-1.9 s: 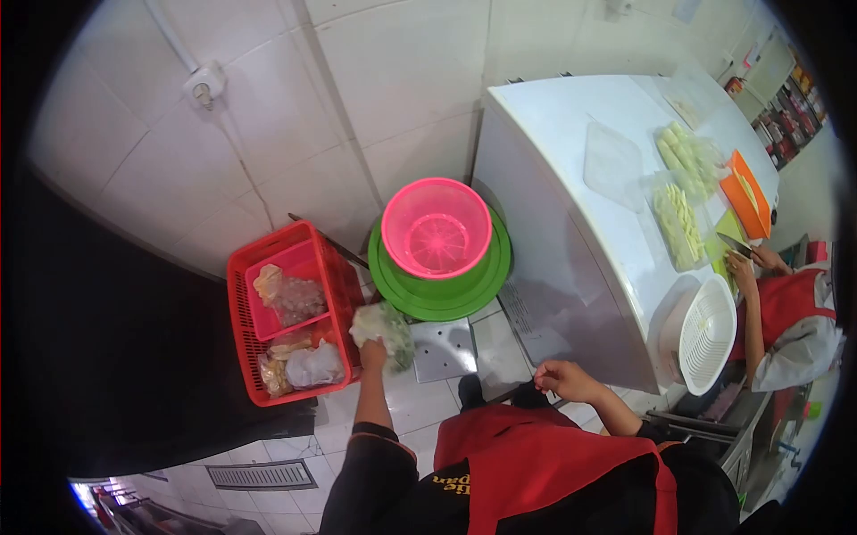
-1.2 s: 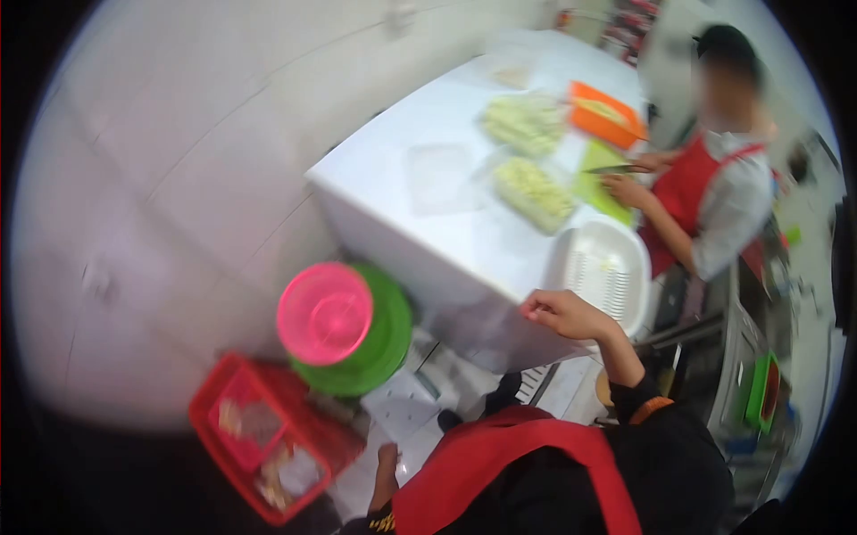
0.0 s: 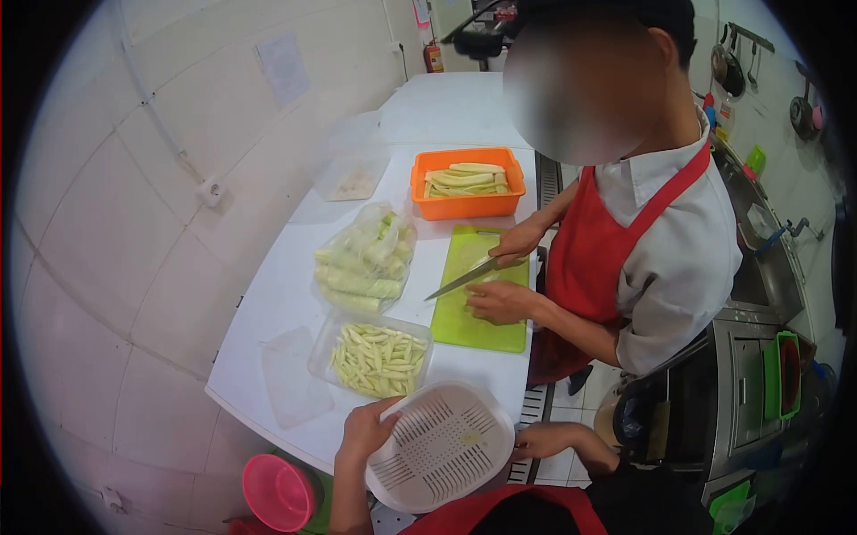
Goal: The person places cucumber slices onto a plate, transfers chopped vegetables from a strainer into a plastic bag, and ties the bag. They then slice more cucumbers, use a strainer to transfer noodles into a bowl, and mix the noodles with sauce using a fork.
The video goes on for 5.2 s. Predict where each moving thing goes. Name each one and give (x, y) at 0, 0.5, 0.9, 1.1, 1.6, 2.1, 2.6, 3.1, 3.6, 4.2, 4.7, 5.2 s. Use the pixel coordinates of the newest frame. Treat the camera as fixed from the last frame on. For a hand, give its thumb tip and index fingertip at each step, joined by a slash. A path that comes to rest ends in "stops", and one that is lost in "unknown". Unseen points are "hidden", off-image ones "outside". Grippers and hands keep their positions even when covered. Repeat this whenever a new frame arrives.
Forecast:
peeled cucumber: hidden (353, 250) (353, 250) (353, 250) (353, 250) (353, 250) (353, 250) (364, 269) (265, 218) (353, 260) (351, 245) (455, 272)
blue-handled knife: (469, 276) (469, 276) (469, 276) (469, 276) (469, 276) (469, 276) (469, 276) (469, 276) (469, 276) (465, 314) (497, 343) (496, 311)
left hand: (400, 415)/(399, 399) (380, 396)/(383, 382) (377, 322)/(383, 312) (383, 302)/(391, 296) (337, 298)/(342, 291) (355, 286)/(362, 281) (372, 277)/(370, 272) (399, 294)/(384, 284) (360, 261)/(344, 244) (416, 312)/(403, 297) (419, 307)/(398, 274) (473, 301)/(466, 275)
right hand: (511, 459)/(502, 452) (513, 427)/(507, 416) (501, 442)/(504, 407) (497, 437)/(496, 410) (464, 435)/(463, 427) (612, 435)/(612, 434) (618, 429)/(618, 427) (584, 399)/(581, 392) (523, 251)/(516, 234) (484, 296)/(484, 284) (535, 346)/(537, 339) (503, 353)/(509, 325)

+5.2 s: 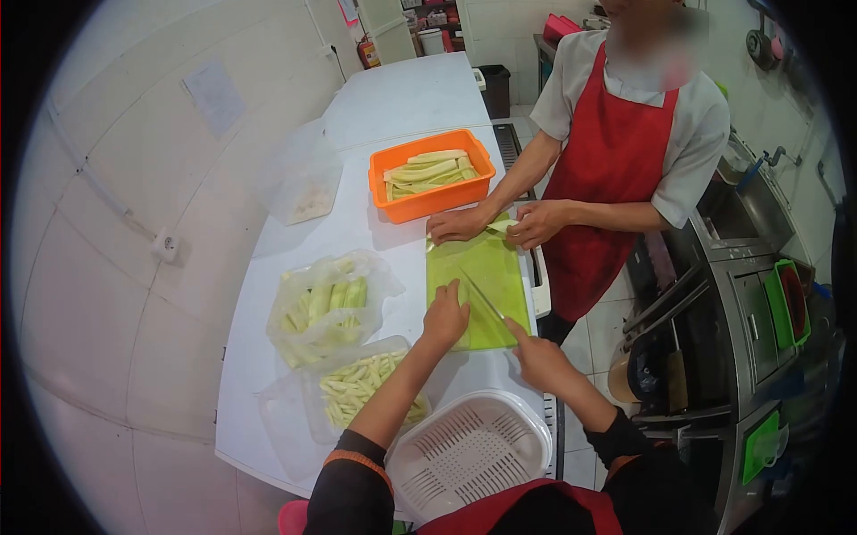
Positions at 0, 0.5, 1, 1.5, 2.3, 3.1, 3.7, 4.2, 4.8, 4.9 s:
peeled cucumber: (457, 300) (461, 307) (461, 316) (461, 319) (461, 321) (462, 326) (461, 327) (461, 330) stops
blue-handled knife: (497, 312) (489, 320) (488, 316) (490, 321) (492, 327) (491, 330) (489, 332) (488, 339) stops
left hand: (468, 304)/(455, 277) (467, 305)/(458, 283) (463, 306)/(457, 288) (463, 309)/(456, 293) (463, 318)/(460, 297) (461, 330)/(456, 308) (462, 338)/(456, 311) (461, 341)/(456, 313) (461, 347)/(455, 318) (460, 346)/(454, 320)
right hand: (515, 355)/(514, 323) (507, 361)/(501, 331) (510, 361)/(503, 327) (510, 357)/(503, 328) (514, 363)/(507, 333) (519, 374)/(510, 341) (517, 374)/(506, 343) stops

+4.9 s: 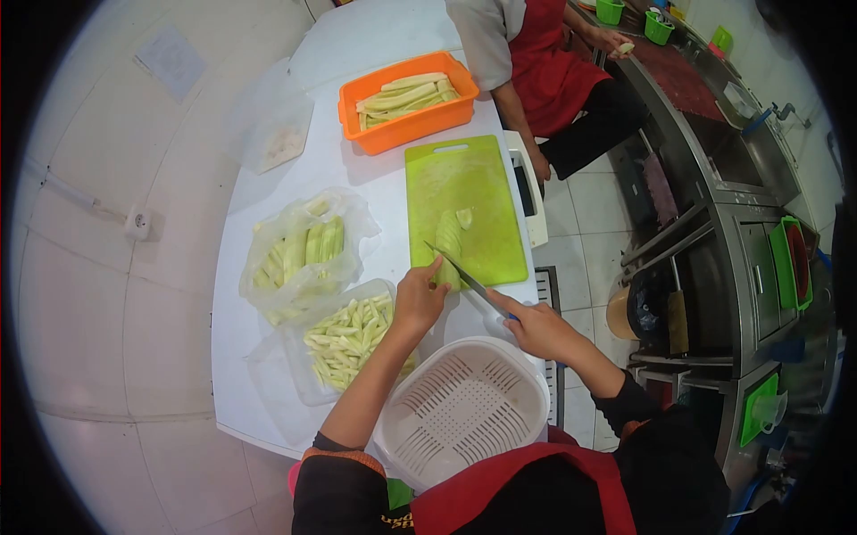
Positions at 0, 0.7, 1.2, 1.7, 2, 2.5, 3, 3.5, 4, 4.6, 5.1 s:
peeled cucumber: (446, 273) (444, 274) (441, 277) (442, 276) (439, 276) (438, 275) (431, 271) (434, 276) (439, 275) (604, 327) (596, 301)
blue-handled knife: (477, 286) (477, 287) (481, 292) (478, 289) (482, 291) (484, 294) (485, 301) (481, 274) (446, 188) stops
cucumber end piece: (465, 218) (465, 218) (465, 218) (465, 218) (465, 218) (465, 218) (465, 218) (465, 218) (465, 218) (507, 236) (552, 257)
left hand: (446, 287)/(437, 257) (445, 282)/(436, 268) (445, 279)/(435, 269) (444, 277)/(430, 273) (444, 276)/(430, 275) (444, 274)/(432, 274) (437, 277)/(427, 264) (439, 283)/(427, 267) (446, 281)/(432, 270) (467, 224)/(469, 209) (547, 263)/(559, 242)
right hand: (511, 321)/(495, 287) (514, 326)/(498, 292) (522, 334)/(502, 297) (513, 328)/(495, 293) (522, 332)/(503, 295) (519, 331)/(499, 295) (513, 327)/(493, 293) (516, 315)/(496, 277) (469, 194)/(459, 181) (608, 322)/(603, 317) (609, 287)/(594, 287)

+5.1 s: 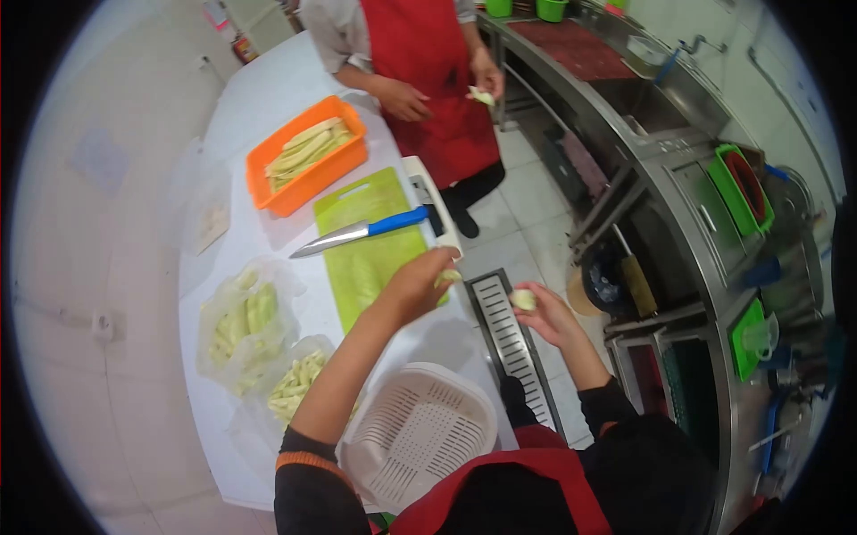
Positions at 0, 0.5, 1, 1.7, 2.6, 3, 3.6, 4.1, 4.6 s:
white plastic strainer basket: (419, 437) (419, 437) (419, 437) (419, 437) (419, 437) (419, 437) (420, 433) (406, 462) (383, 491)
peeled cucumber: (524, 300) (580, 303) hidden hidden hidden hidden hidden hidden hidden
cucumber end piece: (450, 277) (580, 300) hidden hidden hidden hidden hidden hidden hidden
pile of cucumber slices: (367, 281) (367, 281) (367, 281) (379, 288) (368, 304) (382, 392) (423, 432) (398, 472) (362, 505)
left hand: (450, 282)/(456, 259) (464, 290)/(467, 262) (388, 284)/(360, 244) (378, 311)/(370, 276) (357, 273)/(355, 274) (360, 385)/(362, 370) (370, 484)/(348, 465) (428, 529)/(399, 508) (450, 489)/(436, 508)
right hand: (533, 283)/(518, 286) (590, 294)/(582, 292) (537, 270)/(539, 262) (407, 279)/(399, 271) (357, 317)/(367, 289) (389, 417)/(366, 388) (375, 336)/(362, 331) (416, 464)/(389, 466) (392, 485)/(391, 503)

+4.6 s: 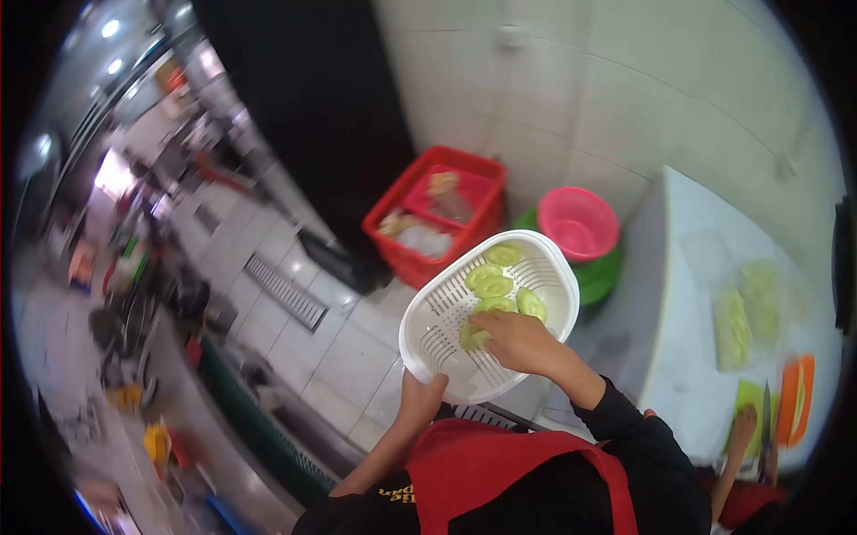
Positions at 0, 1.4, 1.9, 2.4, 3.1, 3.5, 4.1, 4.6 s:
white plastic strainer basket: (489, 316) (184, 244) (168, 258) (226, 320) (692, 349) (754, 337) hidden hidden
pile of cucumber slices: (498, 296) (184, 236) (169, 254) (225, 321) (684, 374) (757, 343) hidden hidden
handful of cucumber slices: hidden (204, 207) (184, 257) (245, 341) (558, 491) (633, 453) (374, 495) (222, 281)
left hand: (440, 378)/(433, 346) (193, 275)/(183, 274) (184, 269)/(169, 287) (269, 307)/(271, 331) (665, 339)/(674, 339) (715, 378)/(709, 374) (384, 506)/(372, 516) (226, 288)/(223, 291)
right hand: (494, 343)/(477, 324) (198, 211)/(199, 212) (182, 254)/(180, 255) (247, 338)/(239, 352) (565, 488)/(571, 501) (638, 452)/(645, 457) (363, 496)/(357, 510) (225, 272)/(205, 271)

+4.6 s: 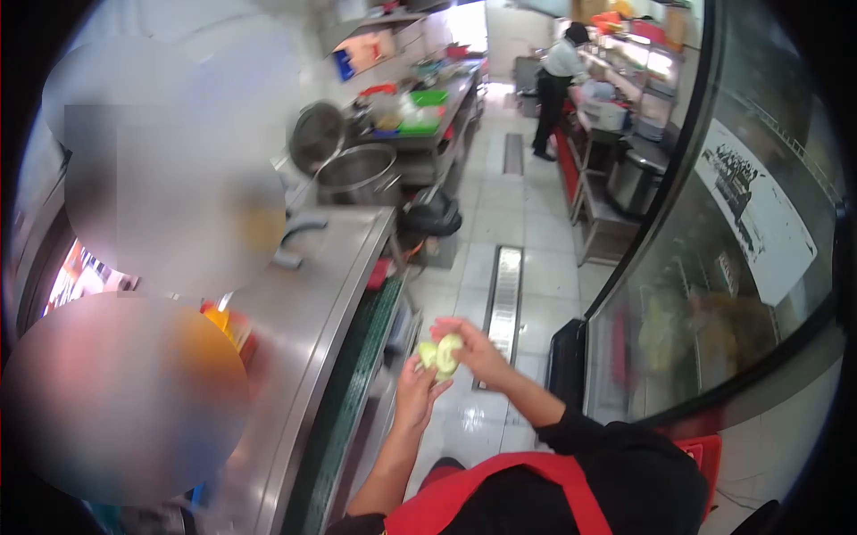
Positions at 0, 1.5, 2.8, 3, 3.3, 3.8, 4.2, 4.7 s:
handful of cucumber slices: (441, 354) (507, 104) (510, 69) (532, 69) (553, 74) (567, 76) (569, 78) (576, 74)
left hand: (434, 366)/(431, 352) (505, 102)/(505, 105) (476, 88)/(476, 90) (489, 81)/(489, 82) (498, 80)/(498, 81) (517, 80)/(517, 82) (547, 70)/(548, 70) (569, 78)/(572, 77)
right hand: (455, 355)/(439, 321) (509, 99)/(509, 102) (510, 68)/(512, 69) (532, 70)/(535, 71) (554, 75)/(556, 76) (567, 78)/(570, 78) (568, 78)/(569, 78) (576, 74)/(577, 74)

